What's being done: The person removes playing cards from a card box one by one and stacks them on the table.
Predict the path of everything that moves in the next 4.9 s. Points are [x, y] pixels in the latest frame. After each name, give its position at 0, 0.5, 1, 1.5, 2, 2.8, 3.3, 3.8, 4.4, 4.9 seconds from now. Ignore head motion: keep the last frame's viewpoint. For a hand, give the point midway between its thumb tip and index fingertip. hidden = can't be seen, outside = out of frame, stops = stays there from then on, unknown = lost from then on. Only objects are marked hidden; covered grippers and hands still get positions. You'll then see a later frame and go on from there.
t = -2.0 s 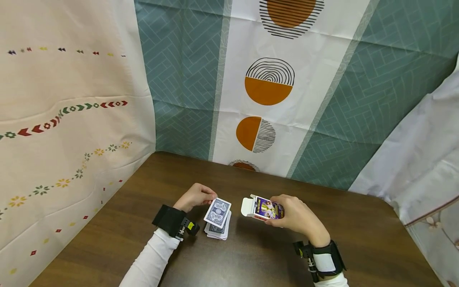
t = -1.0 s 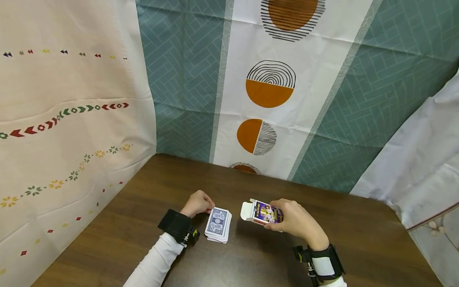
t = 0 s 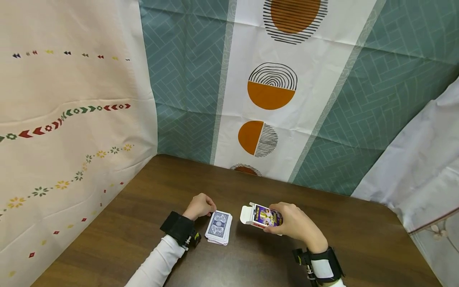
blue-backed playing card: hidden hidden hidden hidden hidden [251, 212] [249, 210] [249, 208] [243, 203] [235, 203]
left hand: [212, 211] [215, 207] [245, 215] [247, 219] [248, 219] [244, 213] [241, 212] [239, 209] [228, 200] [221, 194]

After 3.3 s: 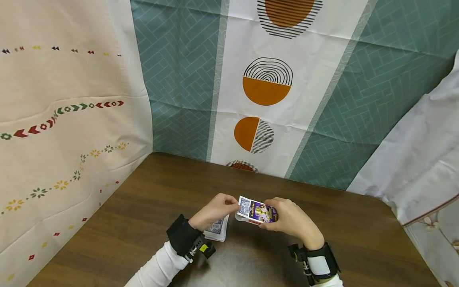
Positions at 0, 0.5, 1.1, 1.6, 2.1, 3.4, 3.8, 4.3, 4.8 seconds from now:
blue-backed playing card: [245, 207] [244, 204] [238, 201] [230, 200] [219, 208] [216, 220] stops
left hand: [238, 209] [236, 206] [224, 197] [217, 191] [215, 194] [211, 208] [211, 207] [245, 213] [244, 217]

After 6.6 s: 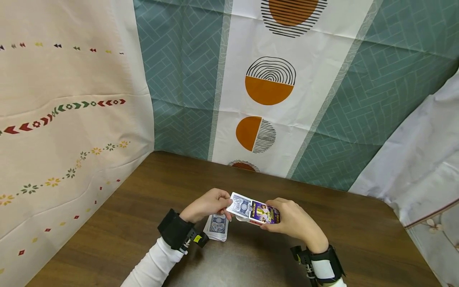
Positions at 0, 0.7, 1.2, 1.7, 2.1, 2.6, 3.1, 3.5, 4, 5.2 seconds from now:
blue-backed playing card: [240, 206] [229, 203] [220, 215] [216, 218] [217, 220] [217, 225] stops
left hand: [230, 205] [218, 193] [213, 202] [210, 206] [211, 208] [233, 207] [243, 216] [243, 218] [236, 211] [222, 199]

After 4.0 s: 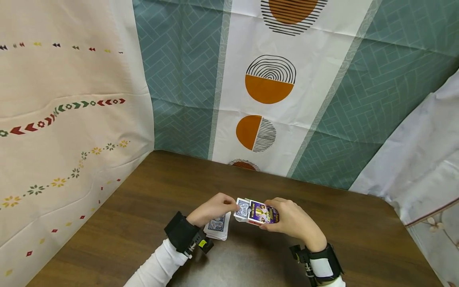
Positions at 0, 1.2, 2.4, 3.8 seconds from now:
blue-backed playing card: [242, 209] [235, 206] [217, 216] [217, 220]
left hand: [237, 211] [222, 198] [212, 204] [219, 201]

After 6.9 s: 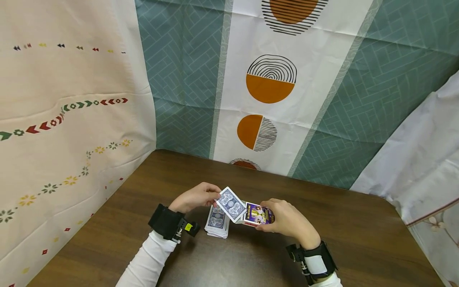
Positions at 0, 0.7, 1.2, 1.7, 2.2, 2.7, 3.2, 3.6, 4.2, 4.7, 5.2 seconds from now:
blue-backed playing card: [231, 204] [223, 207] [214, 213] [214, 215] [215, 216] [218, 221] stops
left hand: [219, 198] [214, 196] [210, 199] [210, 202] [209, 203] [234, 213] [239, 219] [239, 218] [237, 215] [225, 209] [232, 212]

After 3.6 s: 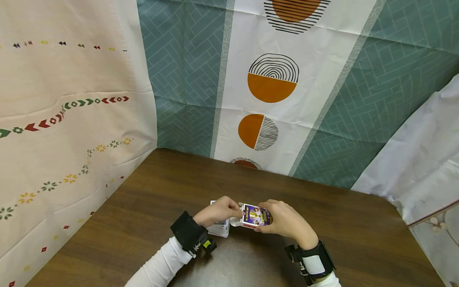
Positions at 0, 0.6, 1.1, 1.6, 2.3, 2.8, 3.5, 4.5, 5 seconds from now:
blue-backed playing card: hidden [239, 212] [234, 209] [236, 211] [234, 205] [223, 194] [218, 212] [219, 219] [219, 219]
left hand: [240, 217] [237, 214] [226, 208] [233, 212] [226, 202] [215, 191] [212, 201] [221, 199] [238, 216]

